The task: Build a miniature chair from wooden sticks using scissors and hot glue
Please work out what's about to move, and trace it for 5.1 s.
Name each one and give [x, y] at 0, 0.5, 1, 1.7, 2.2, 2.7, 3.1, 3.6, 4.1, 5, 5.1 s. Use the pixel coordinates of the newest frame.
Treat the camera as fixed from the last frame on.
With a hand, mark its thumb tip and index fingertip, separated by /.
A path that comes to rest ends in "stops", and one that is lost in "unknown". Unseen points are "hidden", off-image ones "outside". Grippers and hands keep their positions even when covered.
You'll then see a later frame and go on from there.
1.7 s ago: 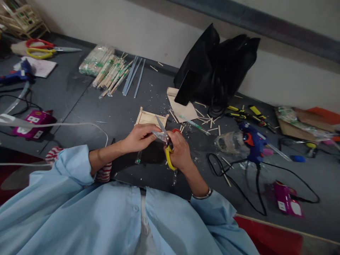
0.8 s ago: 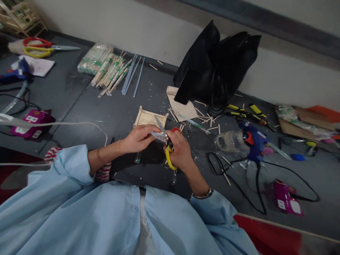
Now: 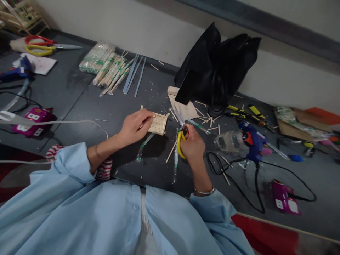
wooden stick chair frame: [156, 123] [156, 123] [156, 123] [157, 122] [156, 127] [156, 127] [160, 128] [159, 128] [159, 128] [161, 132] [161, 132]
thin wooden stick: [150, 118] [156, 129] [161, 138] [156, 129] [158, 130] [157, 130] [157, 129] [157, 129] [157, 130] [161, 130] [161, 130]
left hand: [152, 119]/[155, 119] [157, 134]/[155, 135] [157, 140]/[158, 140] [142, 127]/[145, 128] [147, 132]/[147, 132] [147, 132]/[145, 133] [146, 132]/[143, 132] [145, 130]/[142, 132] [145, 130]/[142, 131] [148, 132]/[148, 128] [148, 132]/[148, 128]
right hand: [182, 135]/[181, 128] [184, 136]/[189, 126] [163, 142]/[160, 140] [167, 134]/[165, 133] [172, 133]/[170, 131] [171, 131]/[168, 129] [171, 133]/[174, 123] [170, 134]/[171, 129] [170, 133]/[170, 129] [174, 134]/[175, 129] [174, 134]/[175, 130]

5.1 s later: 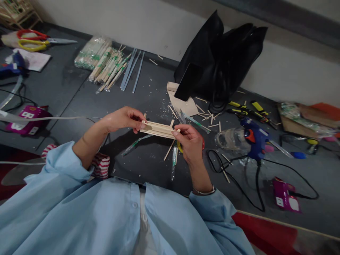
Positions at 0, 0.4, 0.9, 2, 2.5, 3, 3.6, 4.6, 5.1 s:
left hand: [146, 129]/[146, 126] [149, 127]/[146, 126] [148, 125]/[145, 125] [151, 122]/[150, 122] [151, 127]/[149, 123] [150, 124]/[148, 123] stops

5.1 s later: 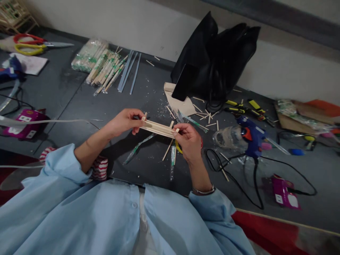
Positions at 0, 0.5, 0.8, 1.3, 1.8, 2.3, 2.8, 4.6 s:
thin wooden stick: [160, 126] [156, 127] [156, 127] [158, 134] [155, 126] [143, 110] [145, 90] [159, 80]
left hand: [146, 124]/[144, 122] [141, 126]/[143, 126] [144, 125]/[144, 126] [151, 136]/[155, 135] [153, 127]/[156, 129] [145, 111]/[146, 116] [146, 94]/[145, 98] [157, 86]/[157, 83]
right hand: [172, 133]/[175, 127] [168, 134]/[164, 129] [168, 132]/[164, 131] [163, 137]/[159, 136] [170, 138]/[167, 134] [174, 132]/[169, 128] [175, 130]/[170, 126] [169, 134]/[164, 131]

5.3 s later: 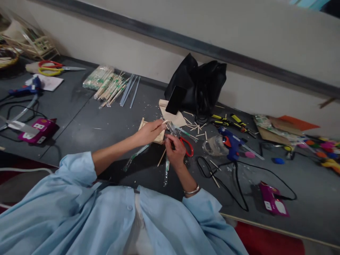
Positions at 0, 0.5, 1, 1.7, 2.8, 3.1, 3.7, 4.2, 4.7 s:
thin wooden stick: [164, 123] [159, 126] [145, 116] [117, 97] [151, 148] [150, 148] [151, 149] [150, 149] [147, 150]
right hand: [167, 140]/[163, 135] [166, 140]/[162, 137] [164, 141]/[161, 138] [162, 141]/[159, 138] [154, 148]/[151, 145] [154, 147]/[151, 145] [153, 148]/[151, 146] [153, 148]/[150, 146] [151, 149]/[148, 147]

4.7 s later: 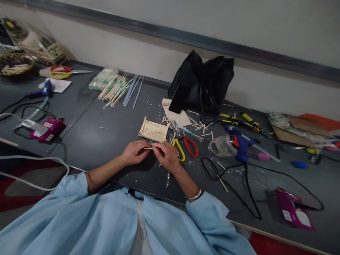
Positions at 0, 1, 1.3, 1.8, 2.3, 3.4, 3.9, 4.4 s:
thin wooden stick: [149, 149] [159, 142] [158, 143] [158, 144] [158, 143] [158, 145] stops
left hand: [148, 149]/[151, 150] [158, 143]/[160, 143] [156, 142]/[157, 143] [157, 144]/[159, 144] [156, 144]/[158, 145] [157, 145]/[158, 147] stops
right hand: [153, 148]/[150, 146] [165, 142]/[160, 138] [162, 143]/[157, 139] [163, 143]/[158, 140] [163, 143]/[158, 140] [162, 145]/[157, 141] stops

